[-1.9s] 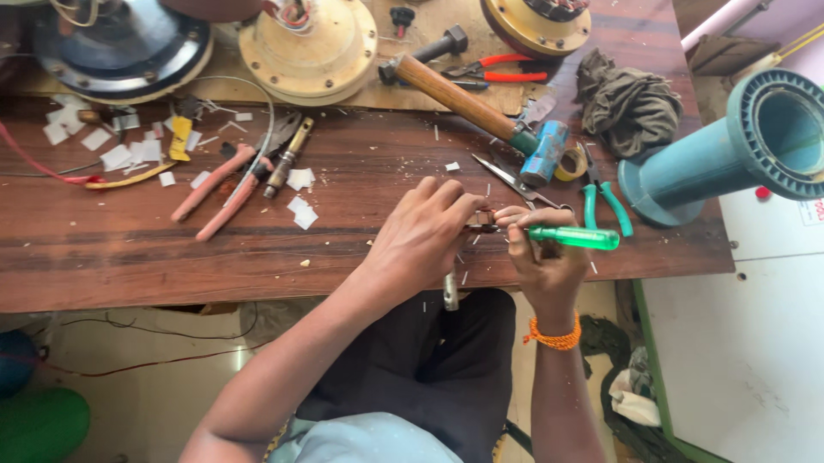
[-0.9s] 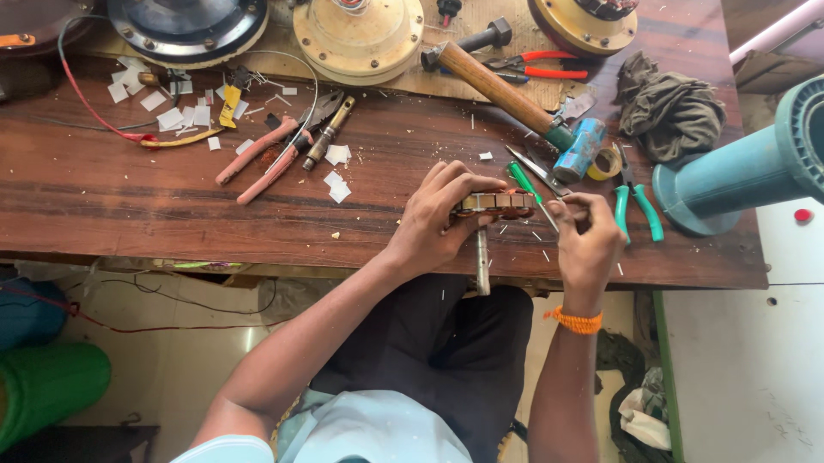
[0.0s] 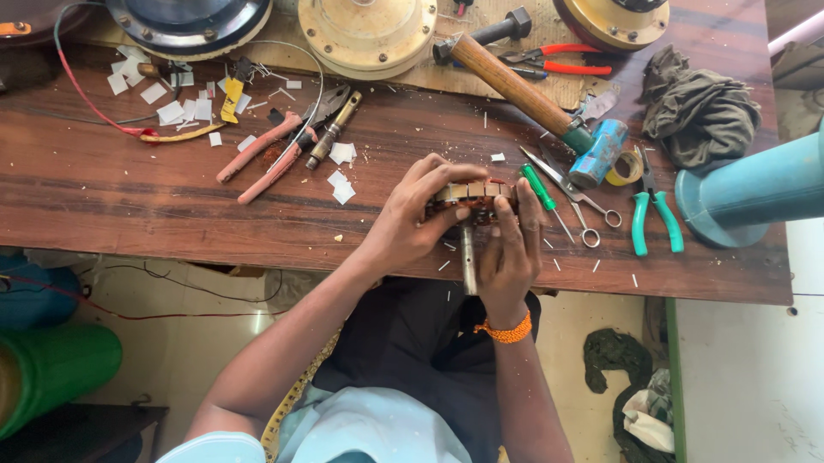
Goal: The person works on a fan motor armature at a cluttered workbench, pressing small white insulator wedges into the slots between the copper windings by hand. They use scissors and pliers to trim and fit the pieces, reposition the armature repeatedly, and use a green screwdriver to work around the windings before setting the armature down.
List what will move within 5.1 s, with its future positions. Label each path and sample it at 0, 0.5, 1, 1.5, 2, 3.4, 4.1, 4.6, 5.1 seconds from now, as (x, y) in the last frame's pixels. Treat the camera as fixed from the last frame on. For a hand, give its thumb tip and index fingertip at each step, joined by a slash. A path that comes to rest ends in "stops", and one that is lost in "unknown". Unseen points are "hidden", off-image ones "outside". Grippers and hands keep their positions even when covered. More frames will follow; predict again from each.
fan motor armature with copper windings: (474, 198) (480, 197) (477, 198) (484, 218) (465, 223) stops
steel scissors: (569, 192) (569, 192) (569, 192) (568, 194) (573, 209) (460, 359) (448, 366) (456, 355) (439, 359)
small white insulator piece: (337, 180) (337, 180) (337, 180) (337, 180) hidden (452, 324) (438, 324) (431, 305) (434, 318)
left hand: (466, 215)/(481, 173) (480, 214)/(497, 174) (473, 212)/(498, 176) (475, 233)/(502, 208) (373, 197)/(362, 157) (445, 318)/(450, 312) (433, 315)/(437, 313) (428, 311)/(431, 294) (430, 312)/(431, 308)
right hand: (503, 225)/(501, 197) (516, 221)/(505, 205) (508, 220)/(501, 216) (588, 238)/(595, 226) (600, 268)/(601, 257) (438, 434)/(429, 392) (444, 430)/(433, 417) (432, 425)/(426, 387) (423, 432)/(417, 394)

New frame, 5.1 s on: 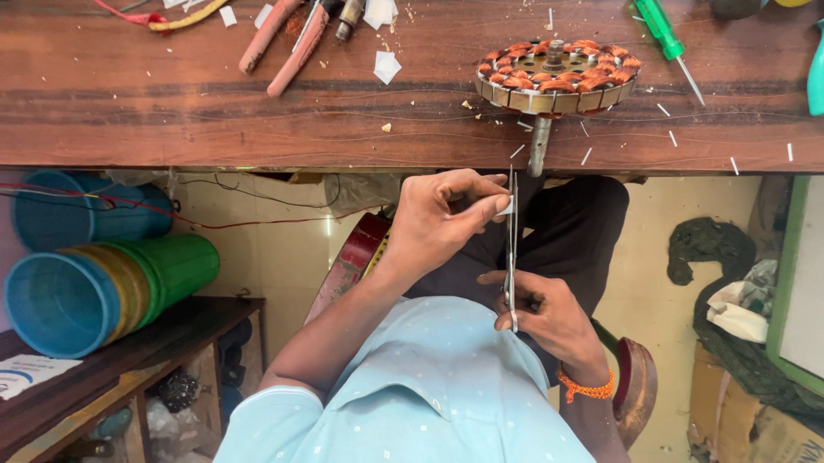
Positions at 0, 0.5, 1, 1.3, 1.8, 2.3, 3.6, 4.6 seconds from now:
steel scissors: (512, 251) (704, 196) (796, 13) stops
small white insulator piece: (506, 206) (485, 172) (485, 222) (519, 221) (525, 209) (531, 194) hidden (497, 204)
left hand: (502, 199)/(503, 194) (484, 179)/(491, 142) (482, 219)/(482, 216) (508, 222)/(506, 220) (516, 222)/(520, 220) (518, 204)/(518, 186) (502, 224)/(505, 212) (489, 202)/(489, 184)
right hand: (495, 321)/(486, 285) (661, 277)/(642, 257) (764, 96)/(769, 65) (519, 225)/(525, 208) (529, 225)/(538, 223) (539, 195)/(539, 187) (520, 215)/(537, 219) (498, 188)/(514, 178)

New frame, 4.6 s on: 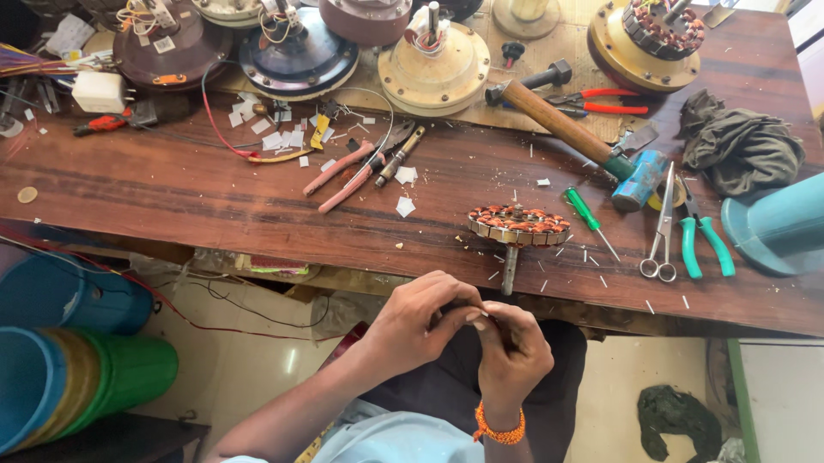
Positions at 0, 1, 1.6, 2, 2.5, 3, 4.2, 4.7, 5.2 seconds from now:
fan motor armature with copper windings: (518, 225) (518, 225) (531, 232) (535, 211) (527, 222) (535, 222) (534, 229) (535, 228) (552, 230)
small white insulator piece: (479, 318) hidden (609, 349) (625, 333) (616, 326) (608, 316) (553, 230) (558, 231) (564, 234)
left hand: (473, 315)/(474, 300) (473, 338)/(463, 334) (513, 250)/(544, 209) (531, 228)/(543, 147) (521, 235)/(552, 192) (535, 239)/(548, 200) (538, 242)/(562, 209) (549, 233)/(554, 211) (550, 243)/(553, 215)
right hand: (479, 313)/(492, 305) (479, 331)/(471, 337) (606, 361)/(615, 336) (626, 338)/(624, 338) (617, 325)/(613, 327) (600, 311)/(611, 320) (563, 240)/(568, 227) (566, 234)/(573, 227) (572, 245)/(578, 232)

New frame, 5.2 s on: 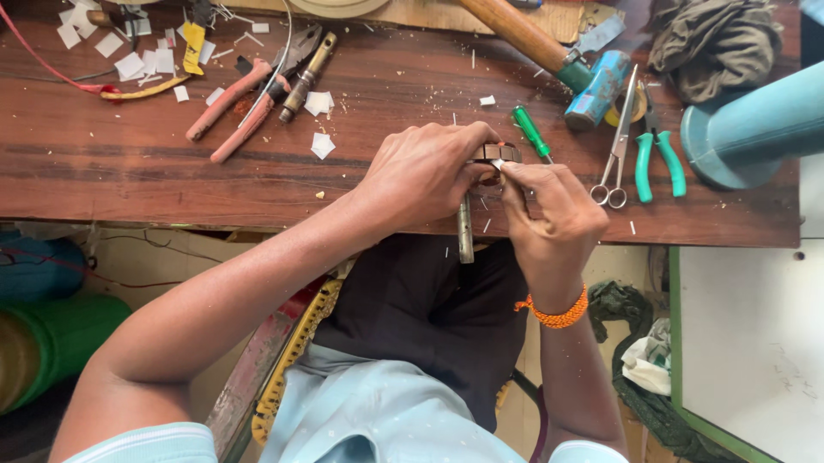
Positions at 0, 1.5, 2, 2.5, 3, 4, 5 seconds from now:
fan motor armature with copper windings: (485, 159) (454, 192) (453, 185) (444, 188) (460, 181) (462, 178) (453, 189)
small white insulator piece: (498, 165) (470, 201) (462, 212) (453, 229) hidden hidden hidden
left hand: (485, 174)/(489, 140) (462, 209)/(461, 160) (464, 211)/(448, 175) (456, 222)/(448, 185) (468, 198)/(456, 161) (473, 193)/(460, 151) (469, 223)/(455, 185)
right hand: (507, 177)/(513, 163) (469, 204)/(484, 169) (461, 215)/(472, 181) (457, 233)/(471, 196) (472, 209)/(482, 169) (475, 196)/(485, 162) (474, 226)/(483, 191)

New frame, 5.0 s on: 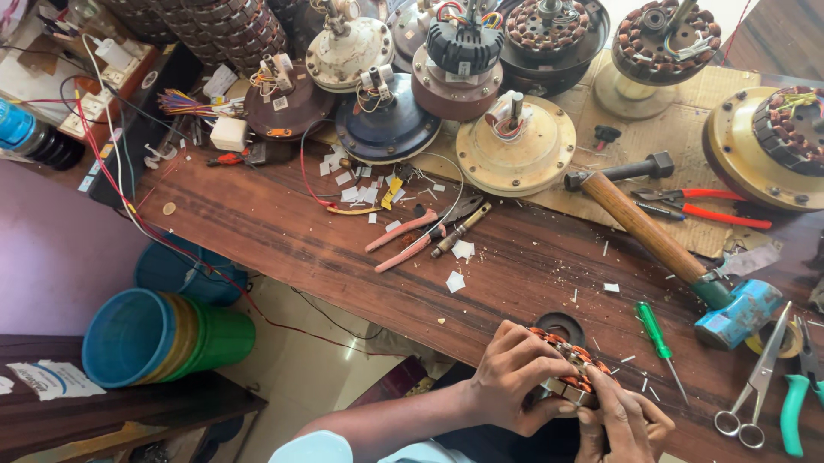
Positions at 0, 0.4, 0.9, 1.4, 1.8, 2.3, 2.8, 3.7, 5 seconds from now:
small white insulator piece: hidden hidden (583, 411) (585, 393) hidden hidden hidden hidden hidden
right hand: (577, 409)/(594, 376) (573, 404)/(587, 381) (583, 407)/(593, 382) (591, 403)/(605, 370) (593, 388)/(604, 360) (582, 392)/(596, 362) (578, 393)/(591, 363) (578, 399)/(590, 367) (575, 389)/(585, 358)

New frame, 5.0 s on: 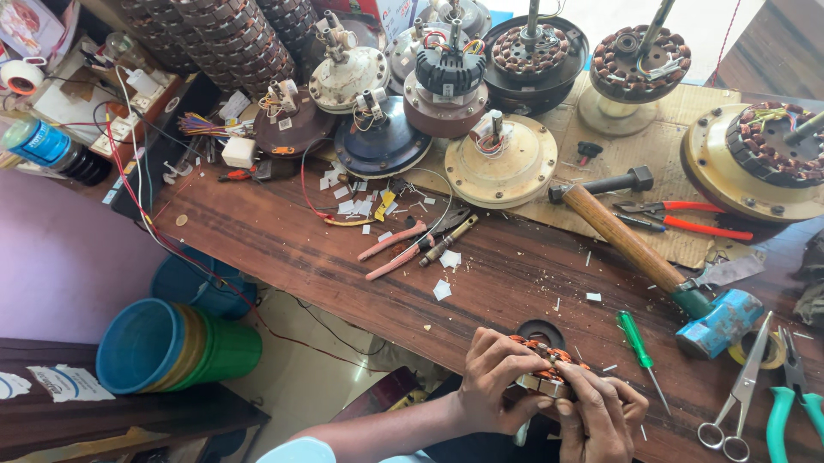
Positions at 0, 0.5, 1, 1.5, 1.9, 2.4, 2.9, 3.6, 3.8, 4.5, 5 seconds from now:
fan motor armature with copper windings: (543, 367) (544, 366) (543, 369) (540, 371) (553, 372) (552, 381) (563, 364) stops
green screwdriver: (645, 361) (645, 361) (645, 361) (645, 361) (645, 361) (645, 369) (740, 449) outside outside (626, 431) outside
left hand: (552, 401)/(543, 362) (552, 404)/(543, 363) (552, 406)/(542, 367) (549, 411)/(538, 371) (555, 408)/(548, 374) (527, 395)/(554, 379) (542, 394)/(577, 379) (545, 402)/(569, 379) (554, 406)/(578, 385) (550, 409)/(579, 383) (547, 407)/(577, 385)
right hand: (555, 397)/(567, 367) (558, 401)/(570, 368) (555, 404)/(566, 371) (551, 408)/(563, 378) (569, 403)/(573, 381) (655, 372)/(658, 359) (722, 437)/(745, 429) (612, 458)/outside (605, 452)/outside (589, 404)/(599, 406) (618, 435)/(644, 443)

